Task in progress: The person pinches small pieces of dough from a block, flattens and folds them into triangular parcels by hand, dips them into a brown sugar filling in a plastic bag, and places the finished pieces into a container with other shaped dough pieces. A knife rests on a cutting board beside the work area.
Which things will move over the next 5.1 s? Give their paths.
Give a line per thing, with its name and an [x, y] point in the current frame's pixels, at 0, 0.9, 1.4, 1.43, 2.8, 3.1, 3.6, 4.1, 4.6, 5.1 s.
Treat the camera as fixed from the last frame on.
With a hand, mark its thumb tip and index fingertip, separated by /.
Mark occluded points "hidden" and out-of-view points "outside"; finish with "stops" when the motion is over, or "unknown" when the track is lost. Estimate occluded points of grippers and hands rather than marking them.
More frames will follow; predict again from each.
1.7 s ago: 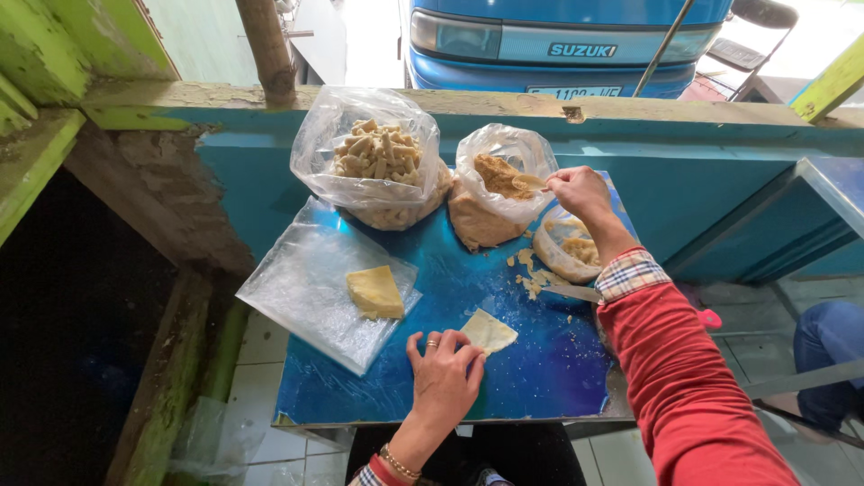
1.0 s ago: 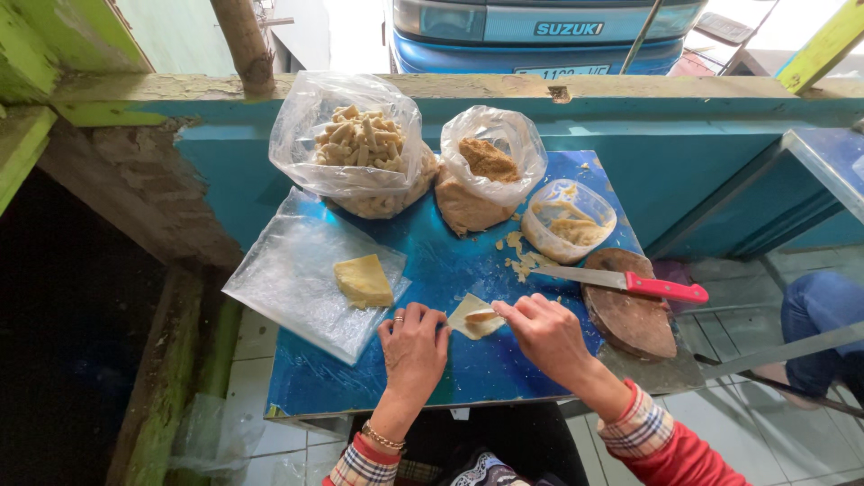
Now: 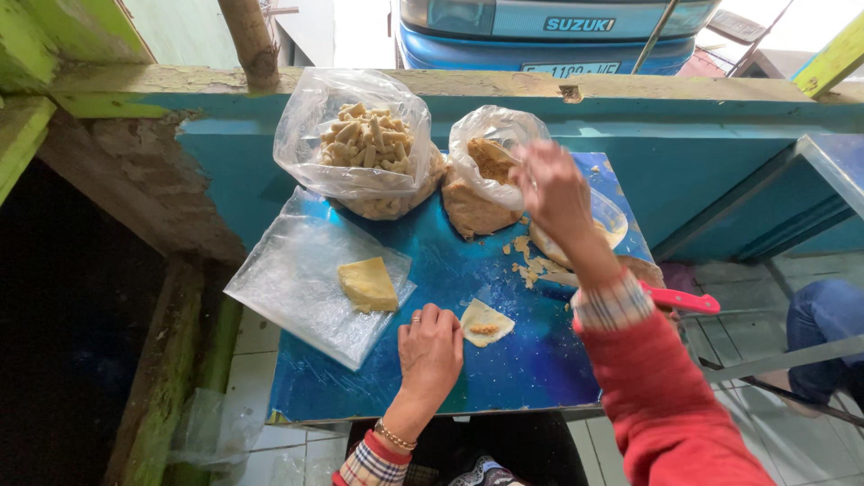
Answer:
thin triangular dough wrapper: [485, 324] [481, 325] [477, 312] [477, 312] [483, 308] [480, 303] [469, 240] hidden hidden hidden
thin triangular dough wrapper: hidden hidden hidden hidden hidden hidden hidden hidden [376, 267] [465, 277]
left hand: [460, 331]/[455, 330] [470, 338]/[470, 325] [472, 321]/[469, 321] [471, 319]/[468, 320] [472, 307]/[473, 308] [471, 304]/[470, 303] [455, 303]/[453, 298] [334, 295]/[333, 278] [393, 304]/[374, 276] [394, 313]/[382, 285]
right hand: [517, 177]/[518, 158] [490, 343]/[488, 319] [478, 324]/[483, 318] [478, 324]/[484, 318] [488, 315]/[486, 300] [491, 307]/[484, 299] [479, 248]/[473, 234] [369, 286]/[374, 268] [387, 265]/[387, 264] [486, 287]/[476, 283]

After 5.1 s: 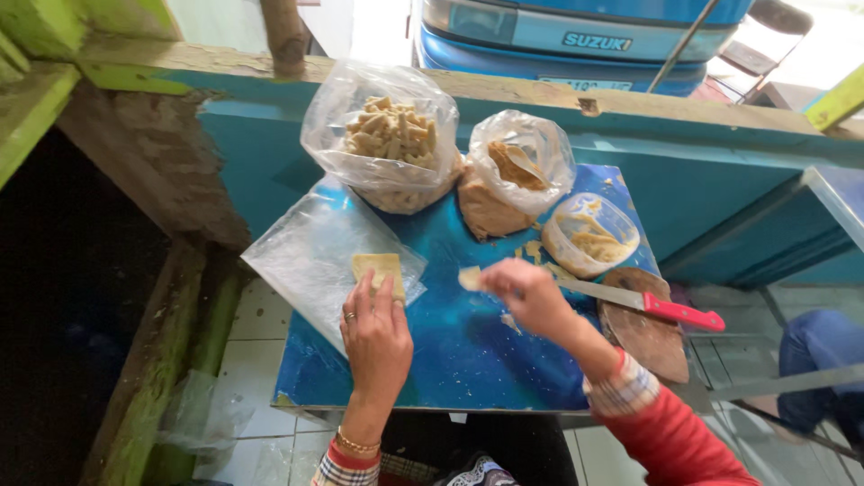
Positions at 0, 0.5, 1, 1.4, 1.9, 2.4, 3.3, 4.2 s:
small white plastic spoon: [524, 162] [524, 164] [525, 161] [538, 169] [500, 304] [494, 321] [527, 153] [527, 173]
thin triangular dough wrapper: [471, 278] [483, 328] stops
left hand: [401, 307]/[390, 279] [468, 355]/[468, 343] [472, 360]/[471, 343] [471, 359]/[473, 339] [457, 335]/[461, 321] [467, 342]/[479, 326] [456, 334]/[450, 330] [473, 339]/[467, 321]
right hand: [493, 289]/[483, 284] [549, 193]/[545, 192] [530, 163]/[531, 165] [554, 158]/[553, 160] [524, 297]/[517, 297] [513, 320]/[508, 312] [520, 169]/[527, 151] [485, 344]/[495, 323]

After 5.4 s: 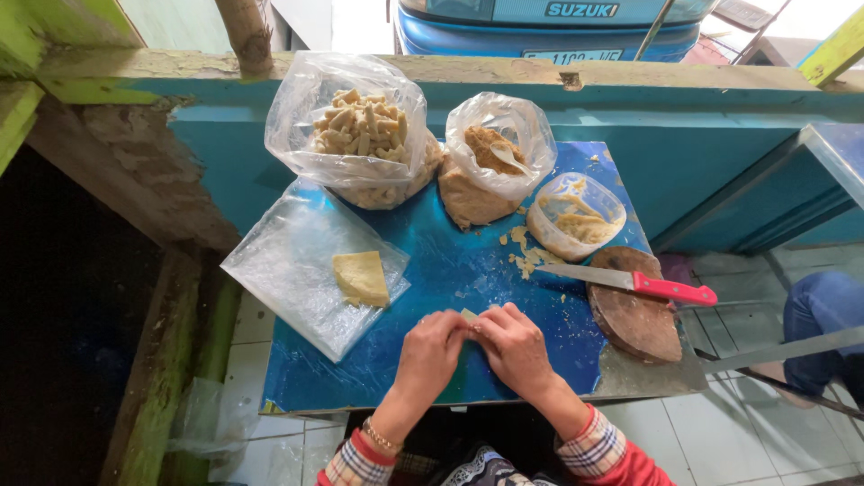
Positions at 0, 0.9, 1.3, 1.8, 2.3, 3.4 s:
thin triangular dough wrapper: [470, 321] [477, 328] [479, 335] [477, 327] [478, 328] [460, 253]
left hand: [463, 329]/[461, 327] [469, 332]/[466, 334] [470, 338]/[466, 337] [468, 333]/[464, 334] [472, 328]/[468, 329] [427, 317]/[437, 306]
right hand: [475, 336]/[476, 329] [580, 244]/[571, 228] [501, 331]/[468, 315] [569, 243]/[568, 229] [482, 343]/[485, 333] [468, 254]/[471, 240]

